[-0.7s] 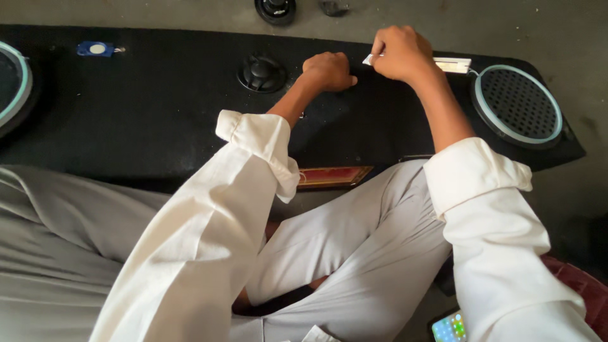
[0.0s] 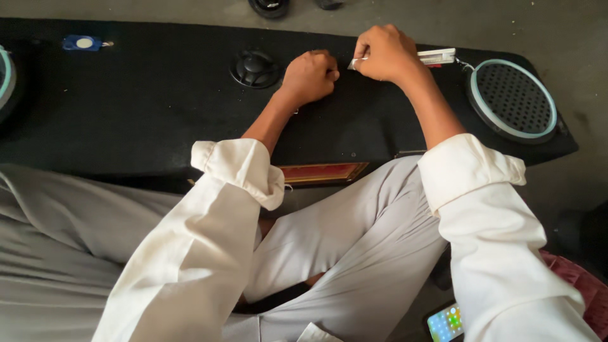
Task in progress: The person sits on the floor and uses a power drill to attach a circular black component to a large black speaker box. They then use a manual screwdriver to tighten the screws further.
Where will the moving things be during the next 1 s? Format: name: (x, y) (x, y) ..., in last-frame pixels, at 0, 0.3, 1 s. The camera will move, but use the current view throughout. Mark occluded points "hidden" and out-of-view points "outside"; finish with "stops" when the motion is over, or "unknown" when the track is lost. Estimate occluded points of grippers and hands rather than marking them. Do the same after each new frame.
white utility knife: (405, 60) (397, 59) (393, 48)

